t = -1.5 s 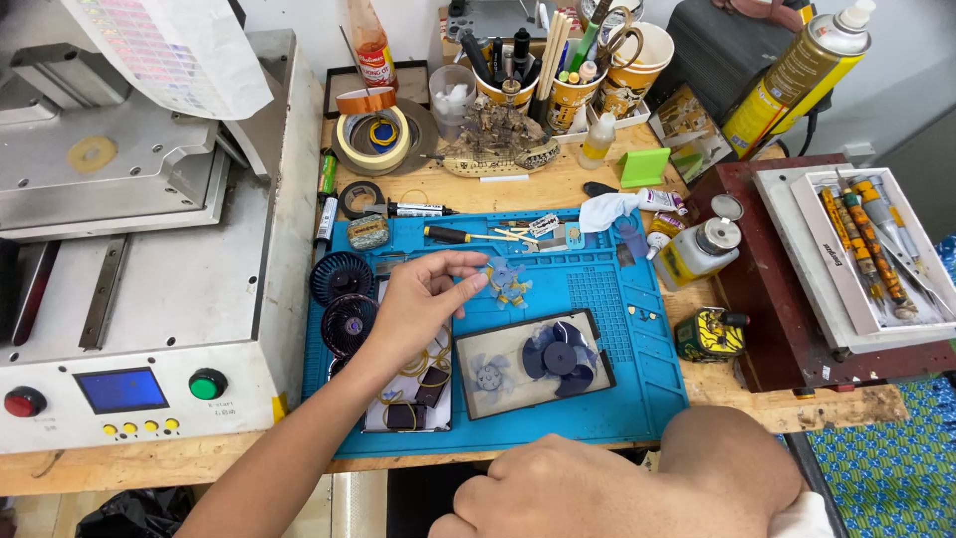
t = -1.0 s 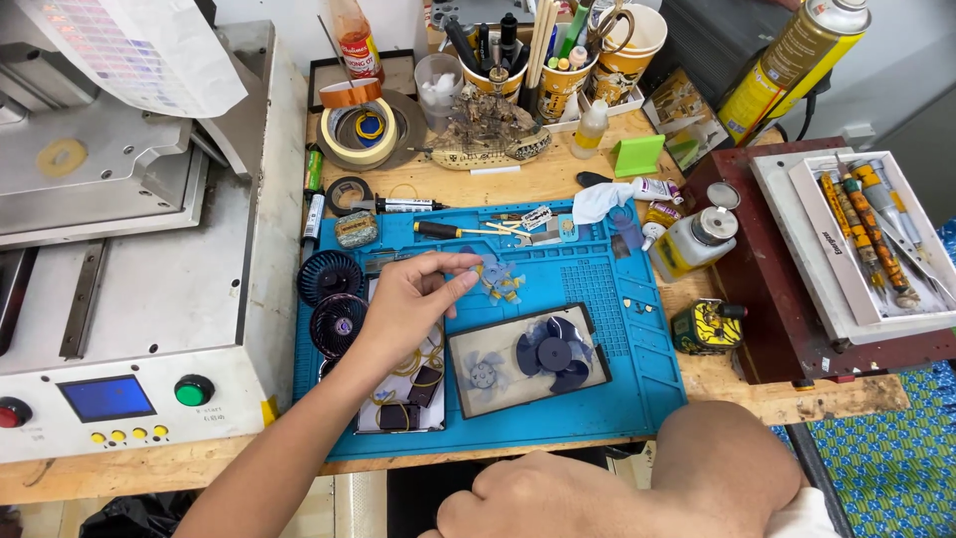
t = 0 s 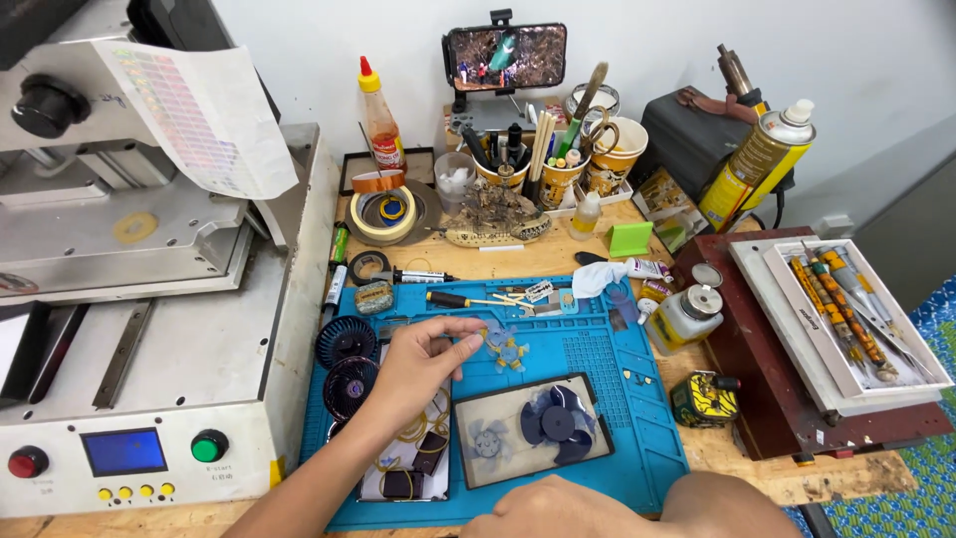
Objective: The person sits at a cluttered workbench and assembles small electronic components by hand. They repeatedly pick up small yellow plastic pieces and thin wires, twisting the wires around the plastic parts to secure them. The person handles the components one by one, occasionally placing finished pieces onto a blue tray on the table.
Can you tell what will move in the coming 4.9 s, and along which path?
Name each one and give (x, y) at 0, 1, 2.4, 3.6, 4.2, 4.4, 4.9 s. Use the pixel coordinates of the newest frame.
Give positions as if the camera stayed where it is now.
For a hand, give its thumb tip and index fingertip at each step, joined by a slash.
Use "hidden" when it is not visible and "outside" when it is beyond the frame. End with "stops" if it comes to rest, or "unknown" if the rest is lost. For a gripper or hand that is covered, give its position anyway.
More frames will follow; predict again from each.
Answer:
translucent blue fan blade with yellow pieces: (494, 335) (496, 331) (473, 311) (468, 348) (471, 359) (469, 353) (466, 344)
left hand: (479, 341)/(487, 326) (476, 335)/(484, 322) (455, 312)/(461, 296) (416, 386)/(410, 382) (417, 358)/(421, 348) (429, 333)/(432, 325) (449, 338)/(451, 325)
right hand: outside outside/(485, 535) (474, 319)/(465, 299) (471, 343)/(460, 343) (465, 366)/(460, 369) (459, 367)/(456, 359) (464, 356)/(459, 341)

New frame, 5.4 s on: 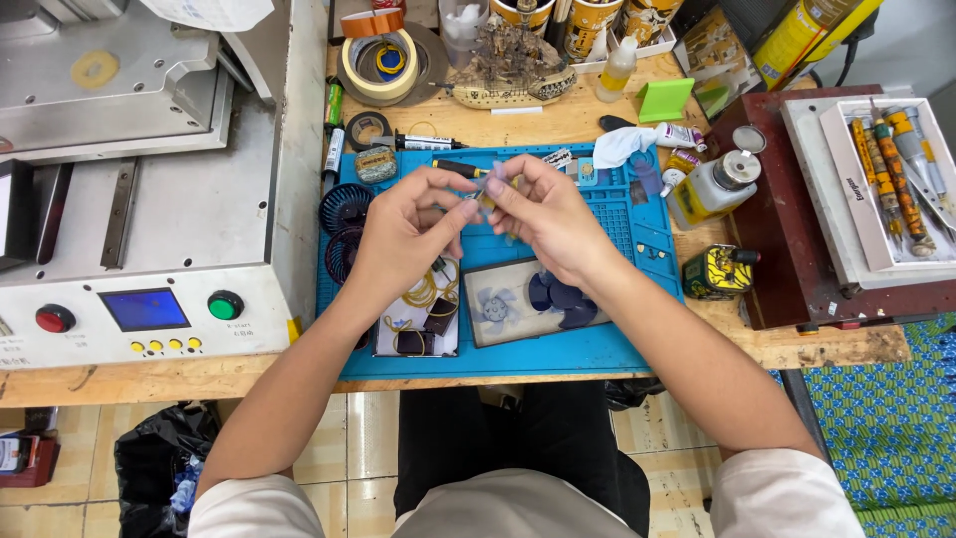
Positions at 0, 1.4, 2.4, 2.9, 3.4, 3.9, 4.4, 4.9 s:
translucent blue fan blade with yellow pieces: (491, 194) (502, 183) (479, 210) (488, 209) (474, 208) (488, 198) (468, 220) (491, 206)
left hand: (472, 206)/(472, 187) (477, 215)/(477, 207) (457, 196)/(460, 197) (475, 213)/(474, 211) (460, 200)/(461, 197) stops
right hand: (491, 183)/(487, 185) (510, 158)/(494, 173) (476, 205)/(466, 196) (483, 214)/(476, 203) (474, 218)/(468, 200) (484, 197)/(478, 196) (471, 216)/(458, 200) (477, 215)/(468, 213)

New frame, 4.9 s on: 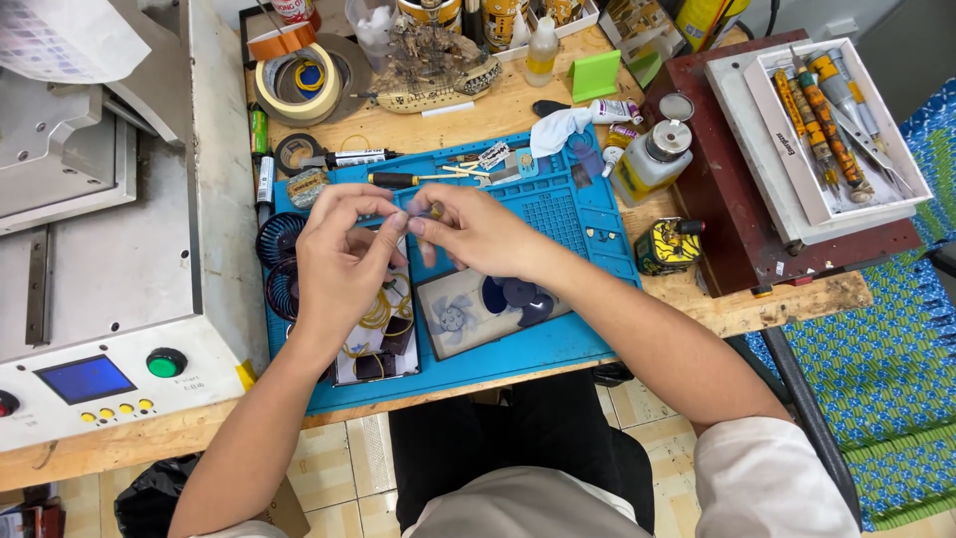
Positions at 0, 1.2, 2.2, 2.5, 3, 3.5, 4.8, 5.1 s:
translucent blue fan blade with yellow pieces: (423, 215) (422, 194) (417, 209) (423, 202) (413, 200) (422, 202) (424, 203) (418, 219)
left hand: (393, 214)/(393, 212) (398, 215)/(397, 215) (394, 213)/(396, 216) (401, 215)/(399, 214) (393, 213)/(397, 229) (420, 242)/(419, 248) (406, 223)/(410, 225) (403, 228)/(403, 229)
right hand: (413, 226)/(405, 225) (418, 186)/(407, 185) (413, 209)/(404, 205) (413, 201)/(401, 196) (414, 189)/(399, 186) (418, 185)/(401, 184) (420, 194)/(409, 189) (419, 196)/(401, 199)

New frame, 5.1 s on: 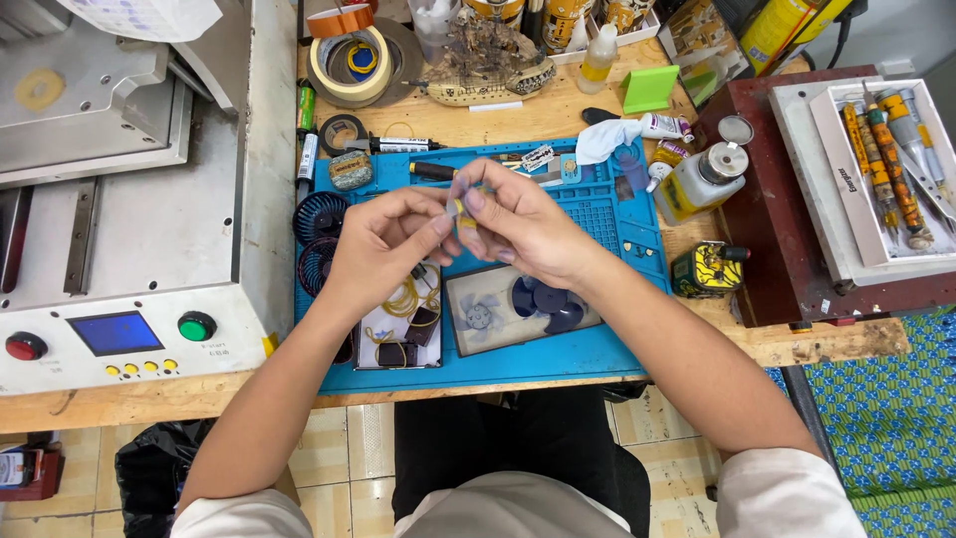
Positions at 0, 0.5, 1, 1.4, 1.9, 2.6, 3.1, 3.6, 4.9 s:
translucent blue fan blade with yellow pieces: (465, 214) (460, 220) (464, 189) (456, 202) (445, 200) (459, 191) (460, 191) (460, 223) (453, 206)
left hand: (448, 222)/(447, 223) (437, 214)/(444, 219) (443, 209)/(446, 205) (431, 202)/(441, 202) (426, 197)/(428, 202) (446, 216)/(443, 216) (451, 217)/(449, 212) (439, 223)/(439, 218) (431, 203)/(415, 175)
right hand: (469, 192)/(449, 193) (456, 226)/(443, 228) (472, 180)/(456, 180) (469, 188)/(450, 185) (450, 216)/(444, 190) (461, 196)/(458, 183) (465, 183)/(455, 190) (462, 225)/(455, 223) (453, 216)/(441, 204)

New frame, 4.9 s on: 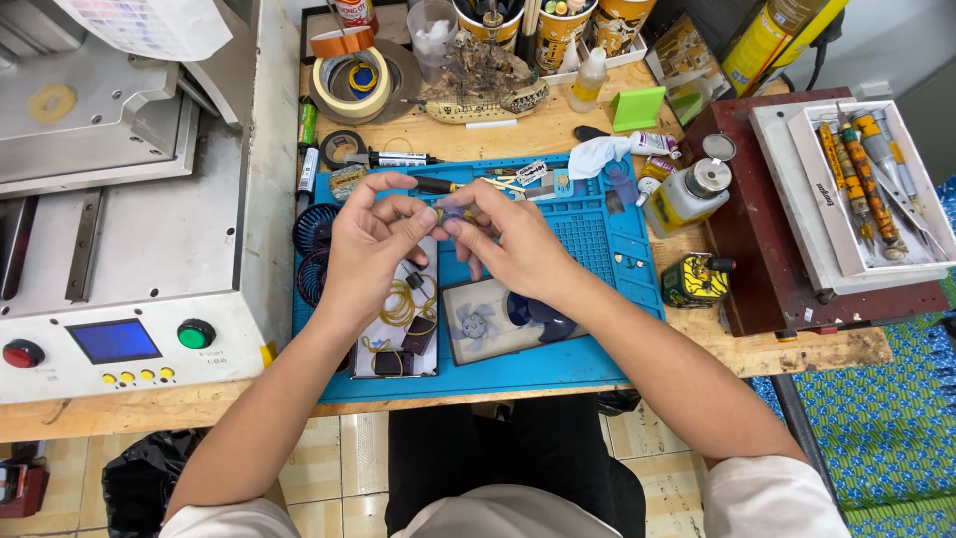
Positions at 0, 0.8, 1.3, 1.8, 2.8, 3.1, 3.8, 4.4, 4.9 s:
translucent blue fan blade with yellow pieces: (453, 215) (463, 201) (497, 167) (445, 212) (451, 212) (453, 209) (466, 196) (452, 213) (459, 226)
left hand: (431, 213)/(416, 185) (446, 225)/(443, 216) (461, 237)/(459, 230) (439, 216)/(423, 209) (439, 217)/(432, 216) (436, 228)/(428, 228) (445, 224)/(442, 225) (440, 217)/(441, 212) (445, 242)/(450, 249)
right hand: (453, 225)/(441, 214) (466, 196)/(461, 195) (495, 161)/(484, 165) (451, 220)/(434, 208) (455, 223)/(450, 213) (458, 217)/(461, 219) (474, 196)/(472, 207) (467, 197)/(456, 213) (472, 238)/(460, 227)

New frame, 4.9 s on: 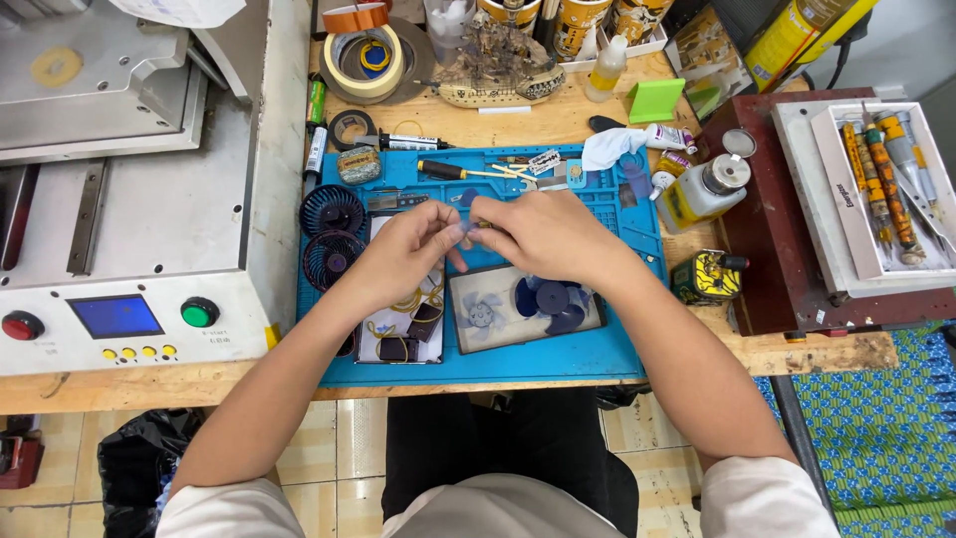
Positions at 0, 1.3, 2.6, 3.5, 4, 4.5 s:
translucent blue fan blade with yellow pieces: (472, 214) (472, 199) (477, 183) (488, 179) (481, 189) (465, 226)
left hand: (457, 229)/(461, 237) (455, 211)/(450, 191) (435, 206)/(416, 182) (401, 290)/(393, 285) (394, 265)/(400, 259) (426, 210)/(428, 195)
right hand: (486, 226)/(472, 215) (472, 196)/(471, 200) (493, 190)/(493, 187) (489, 185)/(497, 181) (485, 186)/(497, 180) (465, 214)/(455, 205)

